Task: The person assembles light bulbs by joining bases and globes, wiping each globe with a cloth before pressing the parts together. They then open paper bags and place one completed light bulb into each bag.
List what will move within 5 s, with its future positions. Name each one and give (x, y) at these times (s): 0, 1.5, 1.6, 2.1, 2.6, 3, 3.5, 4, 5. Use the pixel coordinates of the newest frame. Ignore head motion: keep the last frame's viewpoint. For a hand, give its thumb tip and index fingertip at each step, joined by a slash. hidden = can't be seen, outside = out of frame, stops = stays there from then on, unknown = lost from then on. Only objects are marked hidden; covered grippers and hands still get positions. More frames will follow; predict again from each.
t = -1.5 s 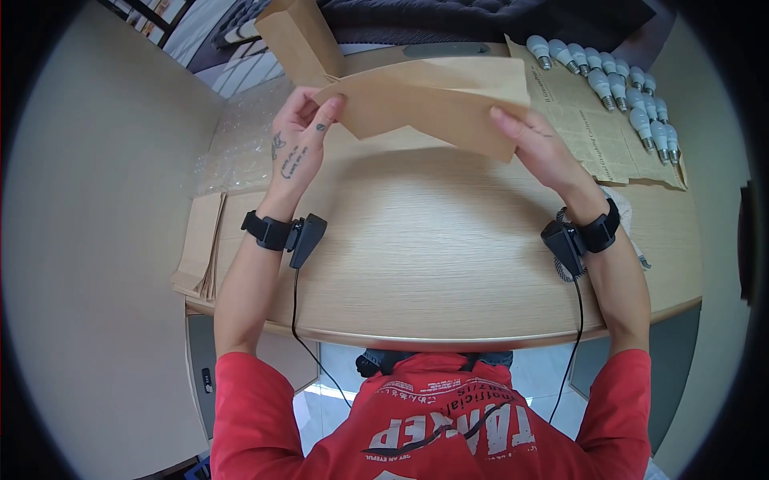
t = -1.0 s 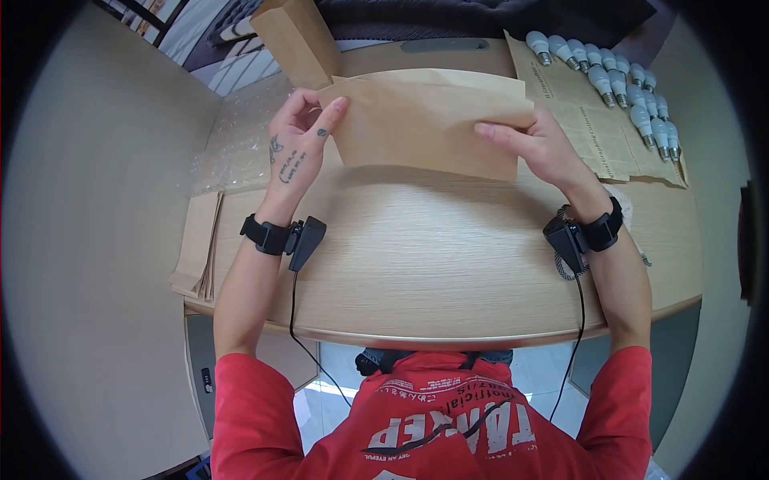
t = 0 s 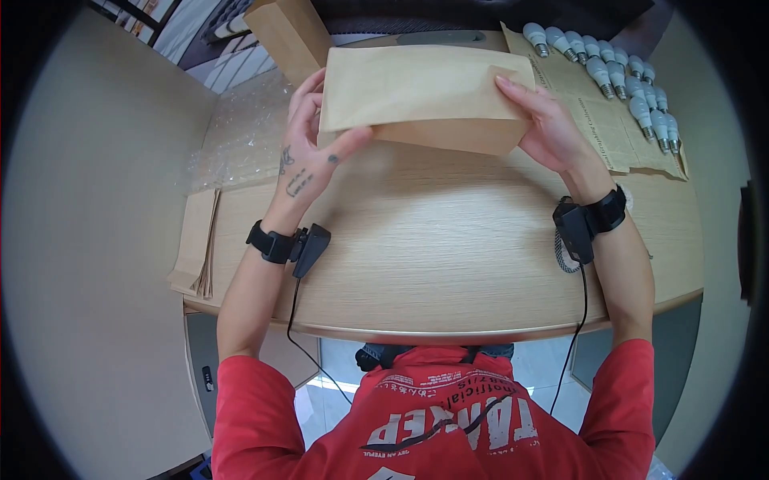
brown paper bag: (427, 98) (432, 119) (437, 107) (439, 100) (466, 121) (476, 110) (483, 102) (458, 79) (490, 127)
left hand: (365, 130)/(347, 101) (327, 103)/(334, 111) (345, 103)/(346, 106) (382, 86)/(375, 83) (382, 85)/(391, 90) (382, 94)/(379, 92) (393, 88)/(375, 78) (350, 80)/(350, 74) (491, 112)/(511, 66)
right hand: (505, 76)/(475, 75) (478, 135)/(463, 109) (475, 134)/(462, 97) (502, 94)/(472, 80) (496, 155)/(484, 123) (510, 147)/(493, 124) (494, 133)/(481, 110) (525, 103)/(497, 57) (547, 28)/(491, 68)

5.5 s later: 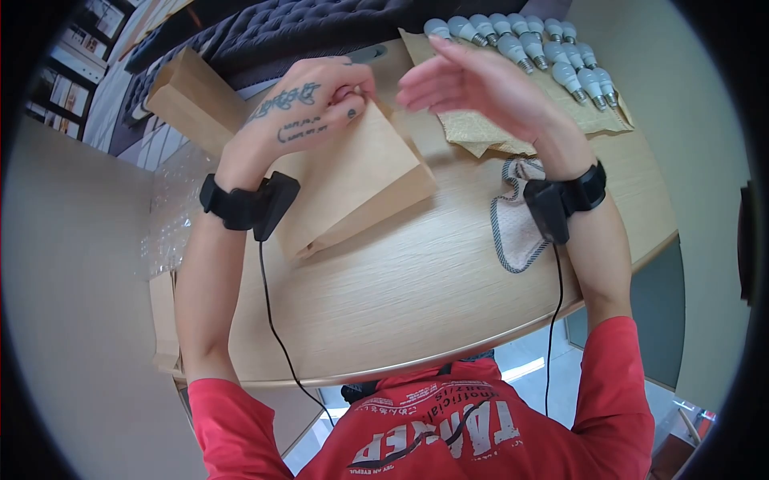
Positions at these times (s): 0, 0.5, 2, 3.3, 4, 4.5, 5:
brown paper bag: (358, 178) (341, 180) (348, 167) (340, 176) (337, 176) (339, 177) (344, 176)
white light bulb: (567, 80) (567, 80) (567, 80) (458, 37) hidden hidden hidden
left hand: (351, 98)/(361, 91) (333, 108)/(341, 105) (333, 97)/(339, 96) (320, 100)/(327, 99) (327, 106)/(332, 101) (322, 103)/(330, 104) (332, 103)/(339, 105)
right hand: (435, 38)/(407, 82) (518, 66)/(532, 65) (425, 69)/(414, 57) (472, 61)/(487, 58) (398, 138)/(363, 123) (501, 39)/(504, 27) (583, 94)/(587, 91)

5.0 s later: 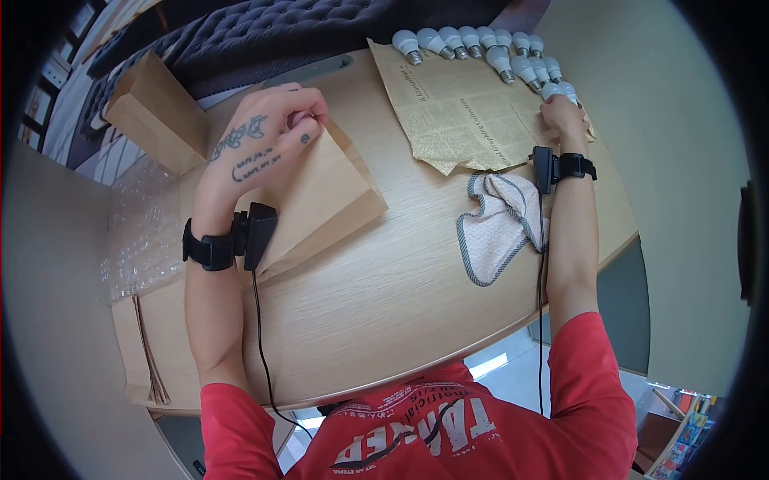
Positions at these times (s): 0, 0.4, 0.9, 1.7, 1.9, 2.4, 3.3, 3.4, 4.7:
brown paper bag: (315, 199) (313, 202) (307, 200) (302, 207) (305, 198) (271, 183) (266, 204) (267, 194) (237, 138)
white light bulb: (553, 94) (547, 92) (378, 131) hidden hidden hidden hidden hidden hidden
left hand: (303, 121)/(311, 123) (303, 123)/(309, 121) (301, 117)/(306, 119) (296, 119)/(299, 120) (282, 114)/(290, 114) (175, 136)/(184, 123) (274, 248)/(247, 221) (269, 238)/(249, 217) (273, 217)/(267, 218)
right hand: (547, 107)/(551, 104) (551, 100)/(546, 95) (425, 99)/(423, 97) (359, 177)/(377, 182) (357, 161)/(368, 171) (361, 103)/(346, 111) (329, 146)/(319, 136) (329, 133)/(317, 121) (299, 190)/(308, 185)

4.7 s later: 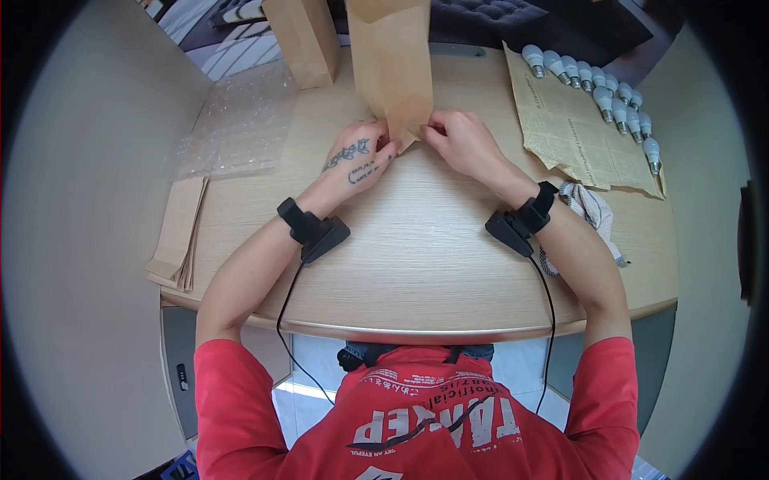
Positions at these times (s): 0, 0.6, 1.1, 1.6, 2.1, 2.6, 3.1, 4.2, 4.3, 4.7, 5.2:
brown paper bag: (394, 66) (405, 79) (405, 80) (367, 37) (326, 26) (339, 31) (346, 25) stops
brown paper bag: (175, 230) (175, 230) (175, 230) (175, 230) (175, 230) (175, 230) (175, 227) (341, 89) (366, 81) (409, 103) (407, 116)
left hand: (397, 144)/(388, 145) (397, 147)/(394, 102) (390, 151)/(398, 102) (366, 114)/(345, 79) (306, 150)/(300, 123) (175, 186)/(175, 189) (158, 273)/(159, 260) (207, 90)/(217, 75) (245, 83)/(255, 68) (313, 112)/(321, 97) (326, 124)/(334, 110)
right hand: (426, 132)/(433, 134) (419, 145)/(428, 96) (425, 140)/(433, 94) (392, 100)/(403, 74) (357, 72)/(368, 57) (360, 67)/(377, 51) (367, 71)/(381, 67) (431, 105)/(432, 89) (461, 97)/(466, 88) (510, 113)/(516, 109) (503, 121)/(498, 111)

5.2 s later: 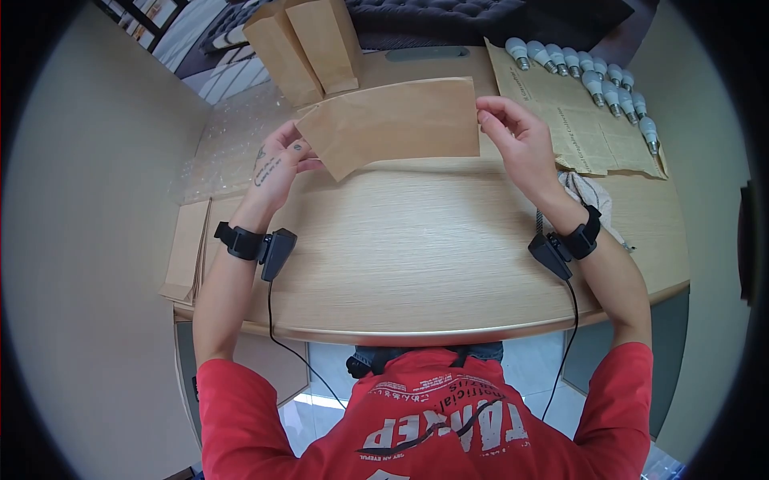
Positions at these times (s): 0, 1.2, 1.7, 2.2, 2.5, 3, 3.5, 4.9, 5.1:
brown paper bag: (390, 122) (399, 119) (409, 127) (411, 129) (424, 150) (427, 157) (447, 139) (433, 134) (431, 120)
left hand: (313, 139)/(320, 125) (330, 152)/(335, 138) (327, 142)/(328, 126) (327, 120)/(327, 123) (338, 125)/(339, 127) (341, 123)/(341, 134) (357, 150)/(361, 117) (342, 120)/(339, 127) (319, 113)/(321, 119)
right hand: (481, 116)/(475, 107) (461, 117)/(468, 84) (466, 144)/(454, 133) (496, 135)/(463, 117) (464, 182)/(444, 147) (465, 184)/(447, 149) (475, 180)/(457, 142) (477, 141)/(453, 135) (502, 116)/(473, 117)

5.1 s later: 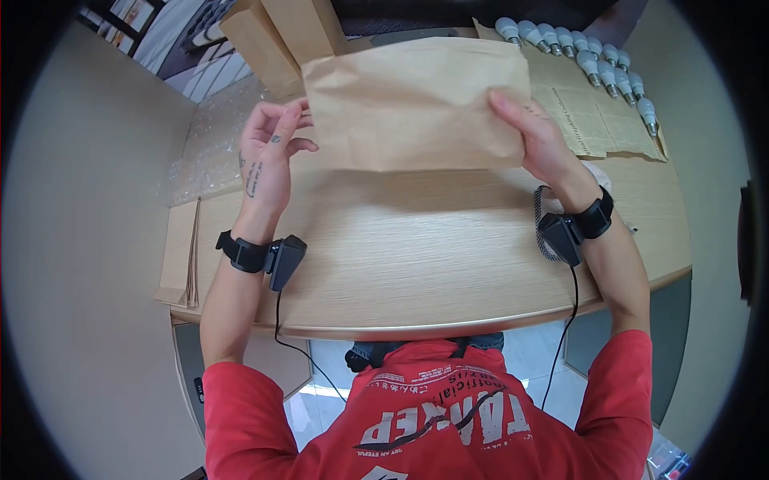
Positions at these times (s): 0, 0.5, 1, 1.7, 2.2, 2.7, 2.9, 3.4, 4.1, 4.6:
brown paper bag: (416, 106) (421, 109) (420, 136) (425, 147) (433, 130) (435, 134) (438, 135) (432, 132) (431, 133) (427, 140)
white light bulb: (588, 66) (588, 66) (588, 66) (588, 66) (588, 66) (586, 61) (582, 53) (485, 77) hidden hidden
left hand: (296, 105)/(300, 111) (328, 110)/(333, 120) (375, 92)/(397, 68) (425, 65)/(433, 61) (424, 59)/(432, 57) (429, 71)/(435, 69) (433, 69)/(444, 70) (427, 67)/(441, 70) (420, 64)/(434, 66) (416, 81)/(430, 83)
right hand: (492, 98)/(460, 100) (495, 87)/(461, 87) (455, 109)/(438, 113) (480, 71)/(472, 80) (599, 72)/(611, 75) (590, 76)/(602, 80) (590, 60)/(601, 61) (500, 80)/(492, 73) (507, 61)/(489, 45) (612, 81)/(625, 86)

